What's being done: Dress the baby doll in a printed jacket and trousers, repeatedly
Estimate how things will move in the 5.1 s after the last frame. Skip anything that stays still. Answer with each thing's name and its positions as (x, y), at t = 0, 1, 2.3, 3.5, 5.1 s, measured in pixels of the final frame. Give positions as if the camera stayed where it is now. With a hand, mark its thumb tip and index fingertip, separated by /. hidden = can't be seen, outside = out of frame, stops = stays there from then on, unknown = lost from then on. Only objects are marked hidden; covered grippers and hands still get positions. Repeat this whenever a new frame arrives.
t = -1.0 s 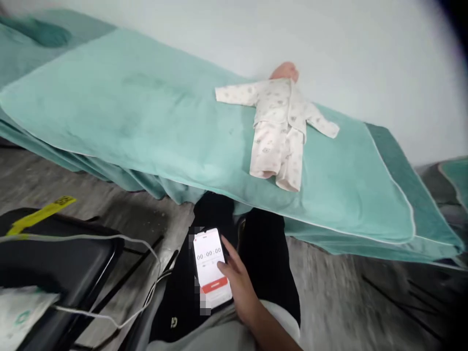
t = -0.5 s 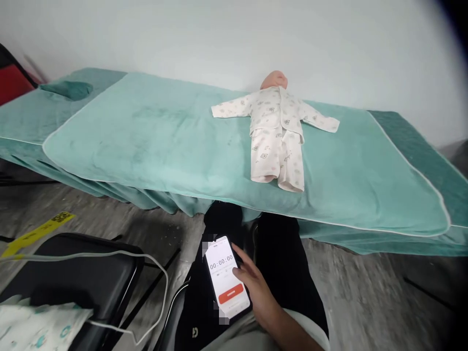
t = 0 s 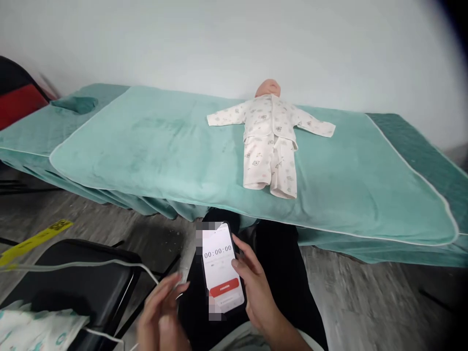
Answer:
black smartphone: (222, 268) (214, 289) (211, 294) (211, 287) (211, 295)
left hand: (168, 293)/(174, 272) (196, 265)/(212, 263) (194, 270)/(213, 266) (190, 265)/(207, 258) (190, 266)/(221, 267)
right hand: (234, 259)/(235, 238) (223, 288)/(227, 255) (221, 333)/(229, 267) (222, 327)/(227, 268) unknown

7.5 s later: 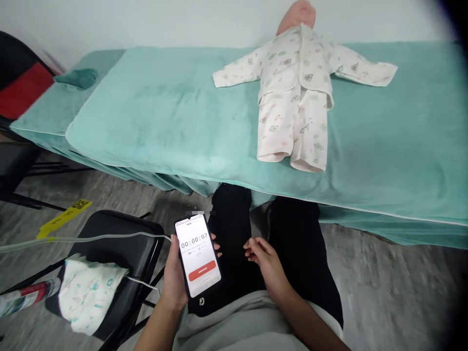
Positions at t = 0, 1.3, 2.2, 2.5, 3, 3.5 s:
black smartphone: (197, 254) (127, 252) (120, 252) (120, 252) (121, 251) (127, 249)
left hand: (179, 236)/(208, 233) (101, 261)/(116, 244) (85, 266)/(113, 245) (85, 265)/(115, 244) (86, 266)/(115, 244) (92, 258)/(126, 233)

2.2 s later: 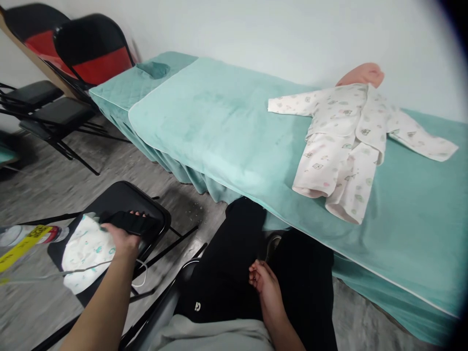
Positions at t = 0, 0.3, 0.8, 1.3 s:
left hand: (101, 225)/(129, 215) (101, 224)/(130, 215) (101, 225)/(130, 214) (110, 220)/(142, 209)

